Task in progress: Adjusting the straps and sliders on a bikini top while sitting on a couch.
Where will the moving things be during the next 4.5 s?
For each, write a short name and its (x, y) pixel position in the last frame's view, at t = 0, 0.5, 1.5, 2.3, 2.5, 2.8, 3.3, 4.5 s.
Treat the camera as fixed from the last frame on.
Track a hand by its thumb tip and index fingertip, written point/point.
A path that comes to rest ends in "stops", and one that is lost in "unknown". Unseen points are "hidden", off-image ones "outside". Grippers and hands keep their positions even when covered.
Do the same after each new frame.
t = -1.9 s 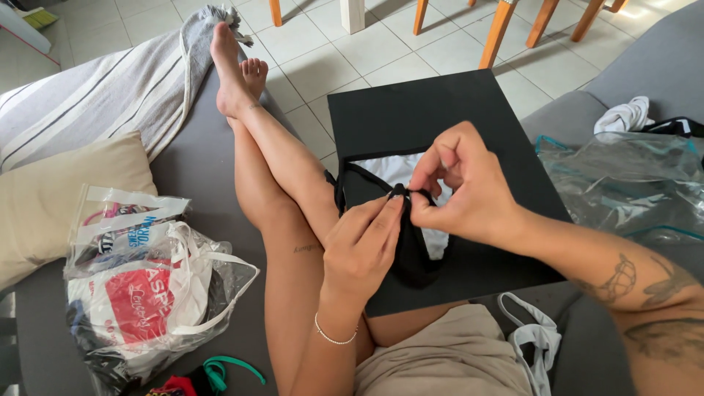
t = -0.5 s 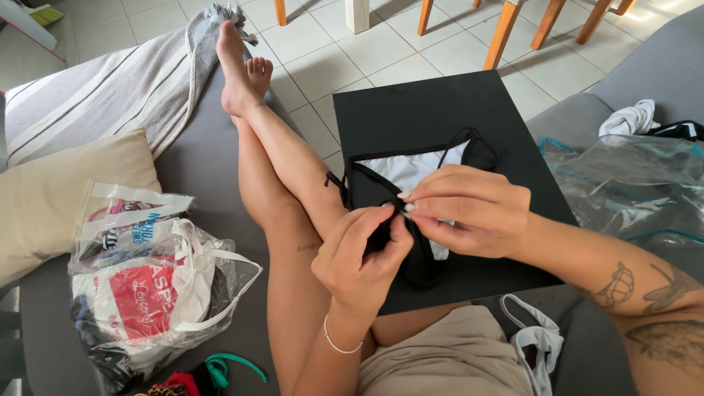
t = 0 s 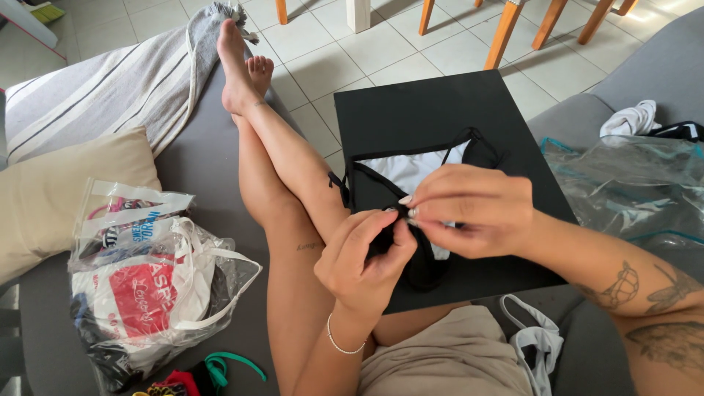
left hand: (393, 214)/(394, 215) (396, 217)/(395, 217) (386, 213)/(394, 216) (389, 210)/(399, 212) (388, 207)/(397, 206) (390, 208)/(400, 208) (392, 213)/(401, 210) (396, 211)/(407, 209)
right hand: (419, 214)/(418, 220) (421, 217)/(419, 223) (418, 209)/(415, 212) (419, 210)/(411, 195) (415, 213)/(407, 202) (416, 212)/(410, 200) (419, 220)/(411, 216) (421, 217)/(415, 211)

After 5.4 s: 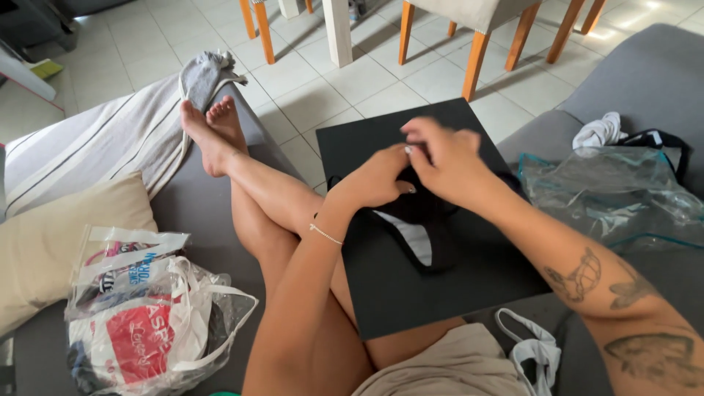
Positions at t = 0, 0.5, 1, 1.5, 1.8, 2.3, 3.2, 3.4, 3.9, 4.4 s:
black string bikini bottom with white lining: (418, 215) (413, 221) (411, 218) (418, 246) (419, 241) (411, 248) (405, 245) (402, 255) (411, 276) (418, 306)
left hand: (412, 186)/(420, 158) (378, 207)/(367, 195) (367, 203)/(362, 195) (380, 232)/(420, 227) (401, 224)/(443, 216) (386, 266)/(429, 219) (392, 270)/(366, 251) (408, 252)/(365, 244) (409, 254)/(407, 240) (414, 296)/(415, 279)
right hand: (416, 144)/(408, 125) (413, 190)/(415, 182) (429, 314)/(421, 279) (453, 318)/(437, 311) (455, 324)/(439, 317) (440, 257)/(425, 244) (400, 302)/(401, 286) (399, 305)/(402, 286) (451, 260)/(445, 255) (437, 224)/(416, 232)

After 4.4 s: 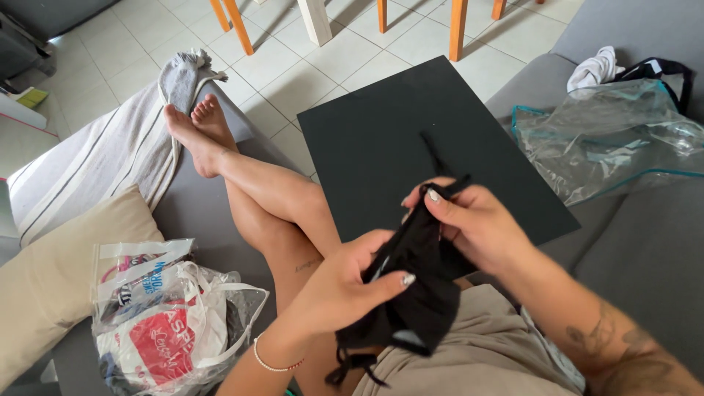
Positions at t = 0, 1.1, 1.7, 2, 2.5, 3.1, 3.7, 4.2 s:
black string bikini bottom with white lining: (416, 280) (346, 199) (396, 208) (405, 216) (342, 272) outside outside outside
left hand: (409, 272)/(409, 255) (318, 181)/(329, 179) (367, 202)/(368, 189) (384, 222)/(389, 200) (348, 287)/(334, 264) outside/(255, 371) outside outside
right hand: (425, 195)/(405, 207) (501, 289)/(486, 297) (407, 244)/(407, 219) (388, 205)/(405, 177) (370, 294)/(352, 278) (304, 395)/(280, 383) (273, 370)/(260, 373) (272, 371)/(263, 376)

